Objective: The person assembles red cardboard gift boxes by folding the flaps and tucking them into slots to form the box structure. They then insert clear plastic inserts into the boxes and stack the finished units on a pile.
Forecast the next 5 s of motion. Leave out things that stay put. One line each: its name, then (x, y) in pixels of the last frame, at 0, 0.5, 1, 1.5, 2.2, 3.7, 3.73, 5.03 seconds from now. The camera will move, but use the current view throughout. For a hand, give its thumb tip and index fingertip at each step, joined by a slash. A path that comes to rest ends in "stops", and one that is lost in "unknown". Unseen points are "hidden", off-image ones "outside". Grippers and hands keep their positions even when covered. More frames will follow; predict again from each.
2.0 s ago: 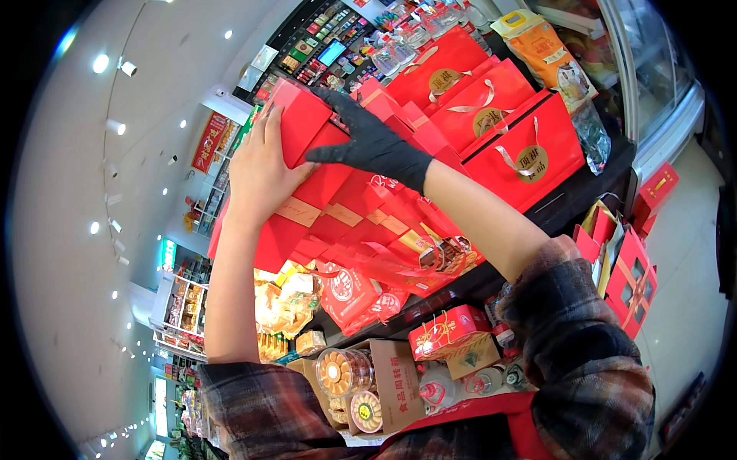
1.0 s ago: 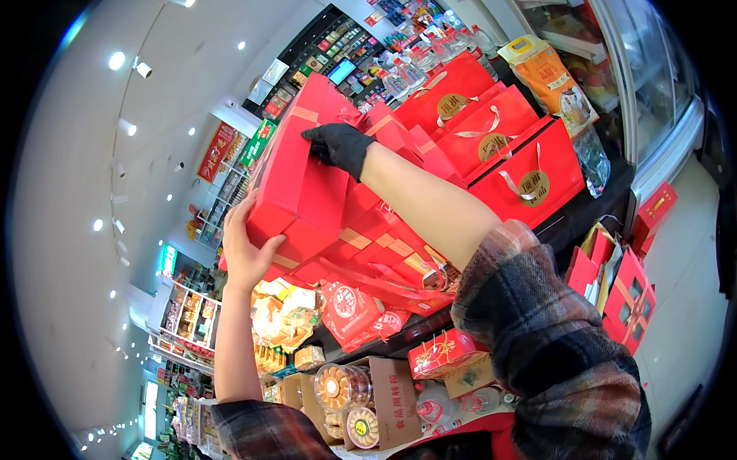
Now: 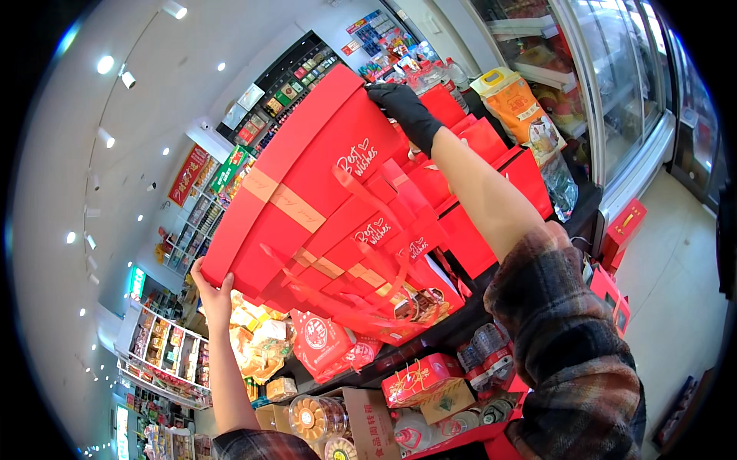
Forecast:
red Best Wishes gift box with lid and ribbon handles: (305, 178) (294, 190) (286, 209) (294, 211) (303, 210) (290, 197) (293, 195) (288, 241)
left hand: (228, 270)/(203, 255) (223, 268)/(202, 255) (219, 275)/(200, 260) (222, 272)/(202, 256) (230, 270)/(205, 252) (217, 265)/(215, 255) (217, 266)/(214, 256) outside
right hand: (367, 92)/(363, 87) (343, 129)/(350, 110) (333, 141)/(339, 99) (345, 143)/(300, 93) (369, 172)/(323, 109) (371, 116)/(375, 103) (368, 112)/(373, 103) (591, 453)/outside

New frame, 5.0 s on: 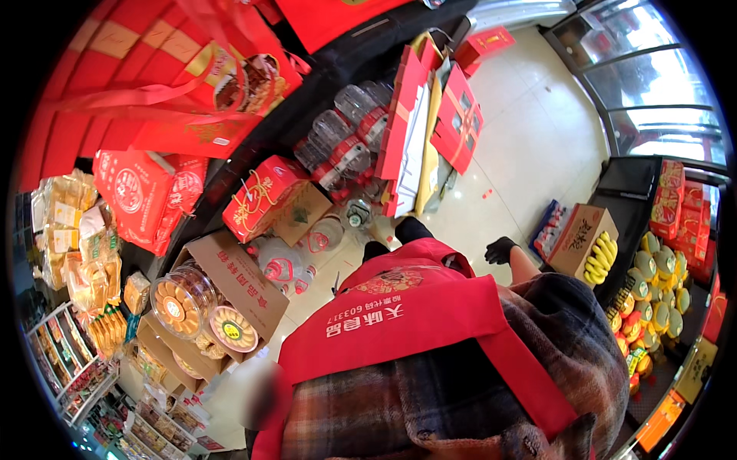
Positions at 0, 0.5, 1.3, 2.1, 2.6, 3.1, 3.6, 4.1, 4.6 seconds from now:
red and white foldable cardboard box blank: (402, 113) (401, 114) (405, 131) (510, 319) (558, 280) (424, 369) (419, 341) (406, 340) (412, 336)
left hand: (297, 336)/(296, 334) (327, 274)/(327, 271) (366, 304)/(364, 298) (398, 323)/(398, 312) (415, 329)/(416, 315) (404, 322)/(397, 319) (424, 307)/(419, 307) (381, 333)/(375, 317) (386, 315)/(371, 297)
right hand: (484, 247)/(482, 256) (375, 128)/(384, 143) (389, 101)/(396, 111) (695, 313)/(715, 289) (687, 239)/(703, 232) (666, 272)/(665, 243) (473, 301)/(477, 274) (474, 303)/(478, 290) (480, 308)/(488, 279)

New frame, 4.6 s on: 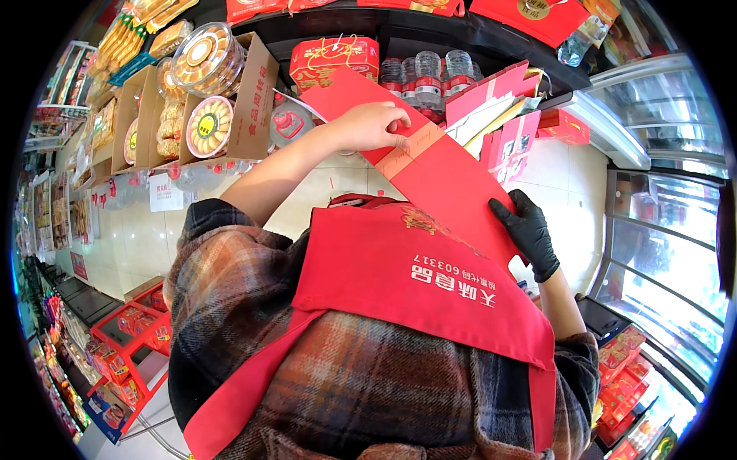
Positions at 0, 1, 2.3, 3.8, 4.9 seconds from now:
red and white foldable cardboard box blank: (426, 167) (423, 158) (391, 229) (362, 188) (404, 178)
left hand: (407, 146)/(403, 128) (356, 109)/(352, 95) (273, 44)/(290, 68) (275, 29)/(276, 40) (395, 60)/(379, 59)
right hand: (492, 205)/(504, 198) (495, 207)/(507, 205) (568, 241)/(563, 220) (509, 275)/(506, 270) (550, 215)/(547, 205)

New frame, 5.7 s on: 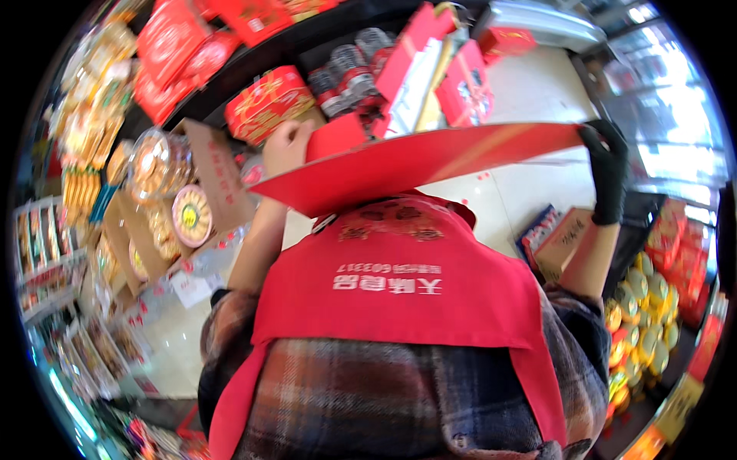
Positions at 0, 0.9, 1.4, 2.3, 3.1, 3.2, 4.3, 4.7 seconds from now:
red and white foldable cardboard box blank: (409, 161) (387, 150) (413, 157) (379, 136) (366, 143) (367, 156) (358, 179) (352, 176)
left hand: (307, 124)/(303, 131) (238, 108)/(253, 114) (250, 135)/(270, 113) (229, 167)/(231, 145) (236, 154)/(246, 143) (246, 156)/(259, 143) (293, 272)/(326, 247) (333, 241)/(353, 246)
right hand: (581, 130)/(583, 127) (495, 112)/(519, 133) (534, 106)/(518, 109) (522, 104)/(515, 103) (480, 75)/(467, 57) (472, 92)/(452, 79) (462, 204)/(464, 208) (441, 207)/(444, 219)

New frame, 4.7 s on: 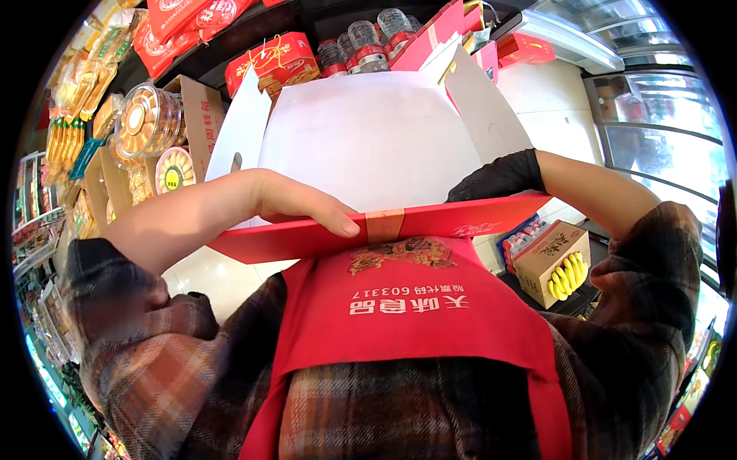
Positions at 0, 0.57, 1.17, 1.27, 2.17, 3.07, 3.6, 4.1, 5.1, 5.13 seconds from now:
red and white foldable cardboard box blank: (368, 167) (366, 185) (368, 184) (381, 179) (438, 36) (247, 227) (330, 189) (411, 264) (374, 201) (372, 202)
left hand: (345, 239)/(356, 240) (295, 242)/(302, 242) (257, 210)/(279, 199) (274, 216)/(300, 193) (194, 46)/(201, 28) (402, 303)/(407, 293) (272, 159)/(270, 140) (303, 173)/(291, 145) (236, 161)/(241, 163) (240, 160)/(245, 162)
right hand: (454, 215)/(452, 226) (455, 181)/(455, 200) (470, 128)/(448, 96) (485, 131)/(465, 101) (616, 135)/(600, 120) (491, 195)/(481, 181) (571, 220)/(564, 198) (633, 266)/(642, 228) (498, 152)/(483, 93) (490, 156)/(469, 96)

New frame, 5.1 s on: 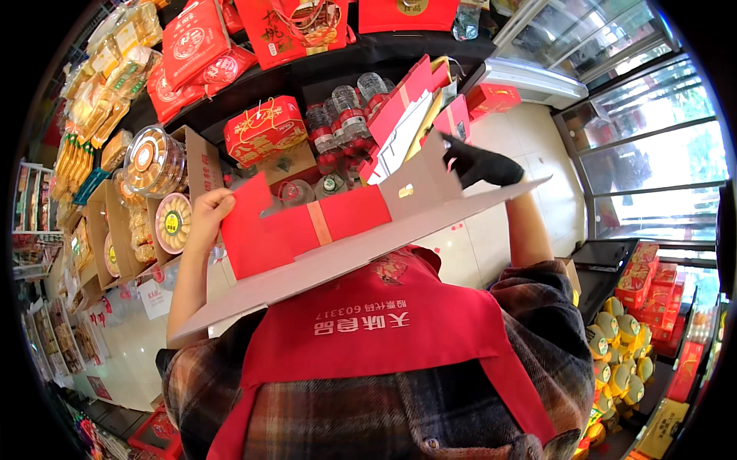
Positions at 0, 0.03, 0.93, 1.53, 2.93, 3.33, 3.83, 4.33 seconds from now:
red and white foldable cardboard box blank: (351, 236) (350, 237) (290, 243) (320, 230) (307, 238) (324, 222) (329, 232) (330, 172)
left hand: (235, 200)/(238, 203) (238, 199)/(241, 202) (188, 186)/(181, 185) (231, 193)/(227, 188) (199, 179)/(192, 179) (221, 219)/(221, 214) (224, 275)/(238, 215) (214, 225)/(216, 206)
right hand: (458, 184)/(439, 135) (451, 188)/(427, 139) (404, 199)/(386, 164) (397, 231)/(398, 199) (385, 169)/(386, 129) (423, 178)/(420, 145) (476, 215)/(437, 192) (451, 188)/(443, 164)

